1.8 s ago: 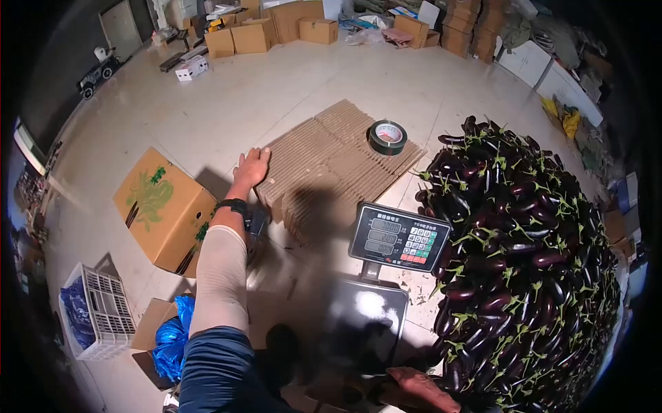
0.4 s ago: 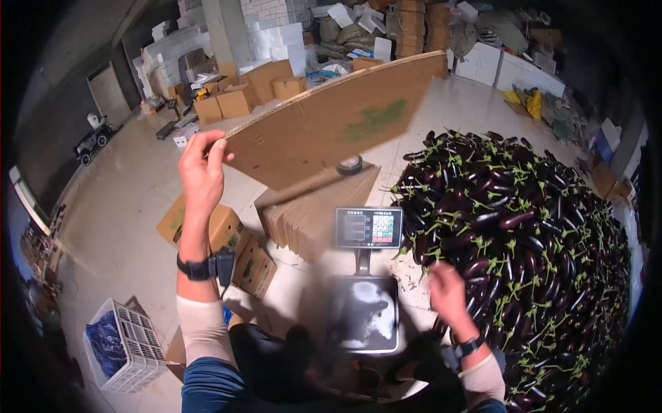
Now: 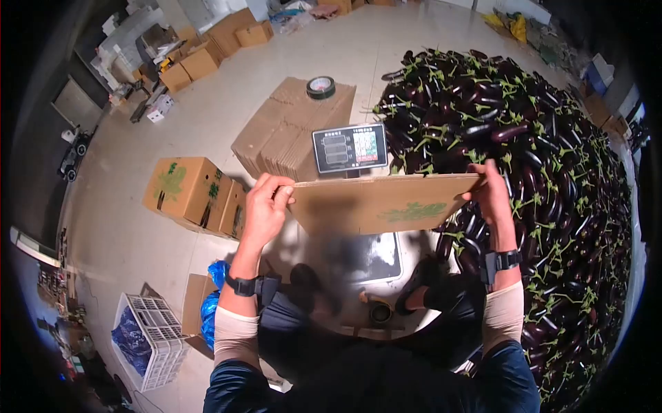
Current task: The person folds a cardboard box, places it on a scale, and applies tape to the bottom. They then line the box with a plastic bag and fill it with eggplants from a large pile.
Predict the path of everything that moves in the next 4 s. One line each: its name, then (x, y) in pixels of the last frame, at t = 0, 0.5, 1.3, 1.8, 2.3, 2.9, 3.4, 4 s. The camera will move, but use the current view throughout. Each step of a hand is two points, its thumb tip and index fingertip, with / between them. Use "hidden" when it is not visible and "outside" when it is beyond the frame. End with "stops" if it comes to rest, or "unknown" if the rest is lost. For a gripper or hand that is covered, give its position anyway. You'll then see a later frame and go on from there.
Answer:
printed cardboard box: (383, 203) (358, 223) (353, 229) (357, 232) (357, 232) (357, 229) (354, 228) (355, 220)
left hand: (287, 186)/(291, 185) (305, 205)/(277, 197) (319, 211)/(288, 203) (334, 221)/(340, 236) (338, 228)/(343, 230) (263, 236)/(249, 233) (304, 215)/(282, 209) (297, 194)/(307, 188)
right hand: (493, 160)/(472, 164) (440, 200)/(438, 208) (433, 213)/(431, 221) (431, 222)/(430, 230) (430, 221)/(429, 230) (431, 218)/(429, 225) (432, 215)/(429, 222) (414, 209)/(417, 205)

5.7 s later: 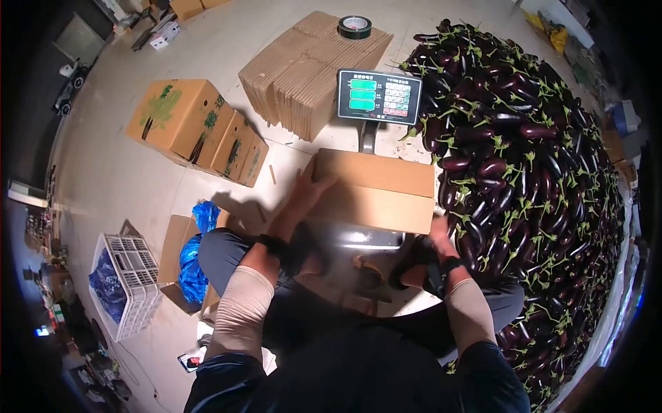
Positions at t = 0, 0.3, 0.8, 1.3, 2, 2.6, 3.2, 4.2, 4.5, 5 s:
printed cardboard box: (370, 191) (374, 190) (375, 189) (362, 195) stops
yellow tape dispenser: (367, 273) (367, 267) (379, 277) (393, 185) (391, 179) (391, 178) (367, 182) (349, 179) stops
left hand: (333, 177)/(318, 154) (333, 178)/(317, 158) (335, 180)/(320, 157) (331, 178)/(321, 154) (336, 161)/(339, 166) (354, 161)/(353, 166) (282, 171)/(286, 177) (321, 189)/(324, 187) (316, 193)/(315, 183) (319, 178)/(323, 169)
right hand: (424, 217)/(420, 221) (373, 269)/(371, 262) (374, 273)/(371, 267) (416, 205)/(420, 175) (413, 194)/(425, 163) (416, 195)/(425, 163) (401, 198)/(411, 169) (390, 198)/(400, 177) stops

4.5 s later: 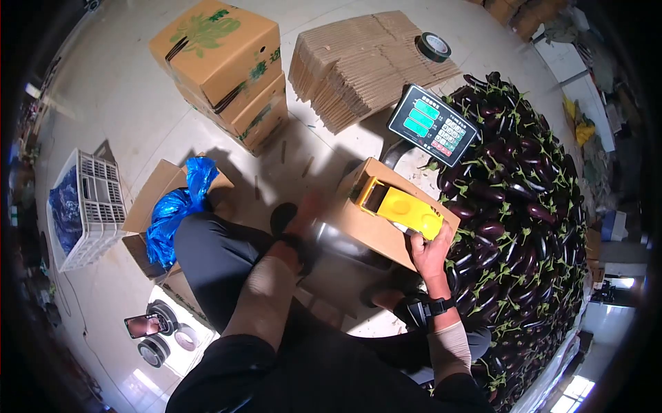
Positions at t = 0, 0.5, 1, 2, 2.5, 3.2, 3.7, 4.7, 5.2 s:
printed cardboard box: (381, 220) (388, 222) (393, 235) (387, 232) (413, 229) (422, 232) (436, 233) (434, 236) (428, 226)
yellow tape dispenser: (401, 209) (402, 210) (402, 209) (400, 211) (483, 257) (444, 251) (437, 248) (431, 247) (444, 248)
left hand: (330, 193)/(331, 182) (347, 183)/(350, 173) (364, 216)/(368, 168) (357, 220)/(372, 175) (357, 221)/(376, 178) (437, 262)/(451, 223) (444, 258)/(462, 234) (451, 244)/(463, 230) (438, 240)/(455, 226)
right hand: (416, 234)/(435, 218) (415, 233)/(434, 218) (418, 233)/(435, 220) (425, 236)/(447, 210) (494, 275)/(508, 253) (436, 261)/(451, 244) (435, 257)/(438, 243) (411, 252)/(418, 245) (440, 257)/(446, 248)

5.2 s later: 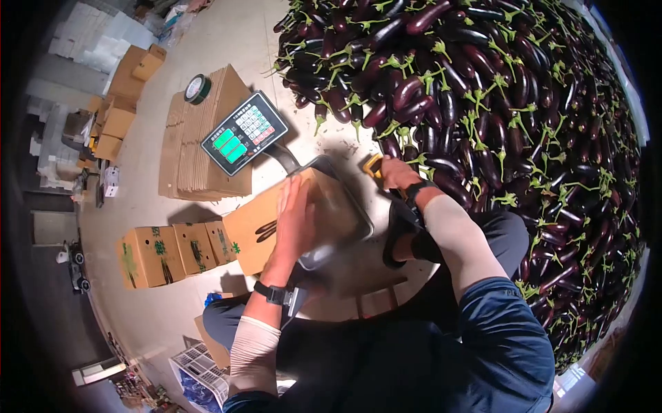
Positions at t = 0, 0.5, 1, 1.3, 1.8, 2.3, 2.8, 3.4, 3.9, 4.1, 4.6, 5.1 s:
printed cardboard box: (277, 217) (287, 222) (293, 224) (301, 213) (293, 205) stops
yellow tape dispenser: (376, 170) (367, 179) (359, 177) (359, 177) hidden hidden hidden hidden hidden hidden hidden hidden
blue plastic bag: hidden hidden hidden hidden hidden hidden (223, 319) (211, 323) (186, 333) (182, 314) (217, 247) (291, 172)
left hand: (308, 207)/(305, 182) (248, 237)/(225, 228) (265, 265)/(268, 262) (272, 252)/(278, 249) (278, 251)/(281, 259) (157, 304)/(163, 305) (218, 310)/(218, 312) (202, 329)/(207, 328) (182, 327)/(182, 324) (183, 319)/(178, 313) (193, 310)/(198, 307) (248, 225)/(253, 219)
right hand: (385, 180)/(385, 164) (366, 165)/(372, 166) (330, 175)/(324, 171) (340, 187)/(334, 187) (355, 198)/(349, 208) (370, 172)/(369, 179) (348, 143)/(351, 145) (319, 174)/(323, 165) (281, 218)/(285, 211) (231, 294)/(220, 275) (298, 59)/(293, 67) (301, 32)/(281, 39)

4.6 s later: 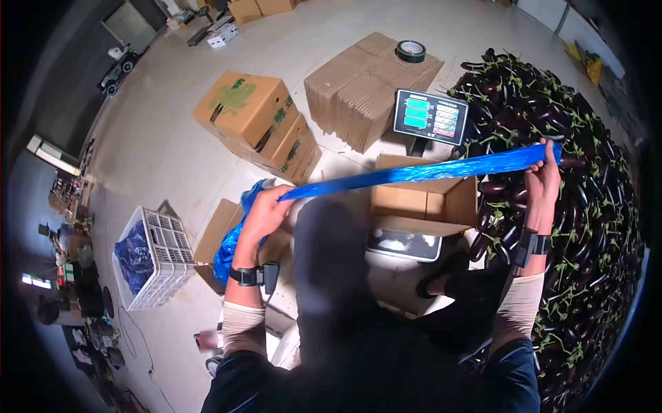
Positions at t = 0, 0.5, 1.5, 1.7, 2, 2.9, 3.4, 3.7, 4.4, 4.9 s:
blue plastic bag: (419, 172) (510, 182) (428, 171) (425, 168) (425, 170) (442, 201) (449, 208) (446, 207) (443, 202) (432, 194)
left hand: (297, 194)/(300, 196) (411, 178)/(409, 177) (428, 150)/(431, 154) (404, 125)/(410, 131) (384, 114)/(390, 121) (397, 153)/(387, 124) (432, 192)/(433, 216) (433, 211)/(431, 215) (349, 165)/(362, 166) (338, 166)/(342, 167)
right hand: (551, 139)/(541, 136) (585, 151)/(570, 135) (440, 182)/(442, 155) (448, 194)/(442, 177) (456, 201)/(449, 189) (472, 220)/(460, 221) (462, 221)/(454, 223) (470, 217)/(461, 222) (532, 198)/(528, 193) (513, 209)/(510, 200)

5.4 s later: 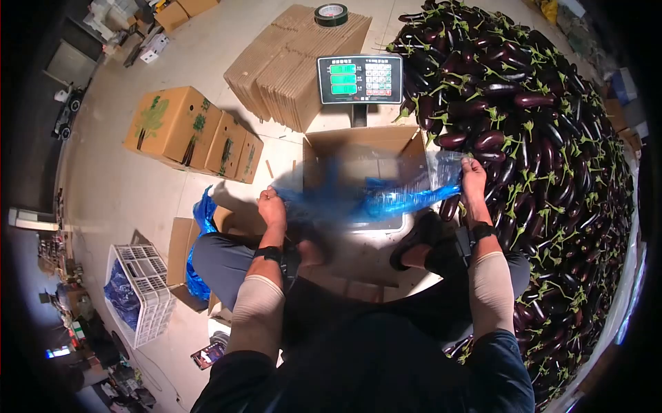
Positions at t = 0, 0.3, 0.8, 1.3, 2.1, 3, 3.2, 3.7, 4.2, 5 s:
blue plastic bag: (370, 191) (377, 186) (367, 190) (363, 179) (359, 150) (371, 177) (361, 159) (365, 168) (366, 170) (367, 180)
left hand: (270, 185)/(276, 193) (268, 180)/(278, 191) (260, 168)/(269, 174) (320, 154)/(310, 143) (281, 121)/(281, 125) (294, 158)/(296, 157) (288, 119)/(290, 121) (352, 172)/(362, 160) (336, 176)/(338, 170) (338, 182)/(336, 185)
right hand: (463, 159)/(458, 159) (471, 161)/(466, 161) (469, 144)/(461, 152) (400, 146)/(404, 143) (427, 108)/(429, 113) (439, 147)/(440, 144) (418, 118)/(414, 115) (385, 191)/(374, 165) (411, 178)/(406, 169) (390, 176)/(393, 176)

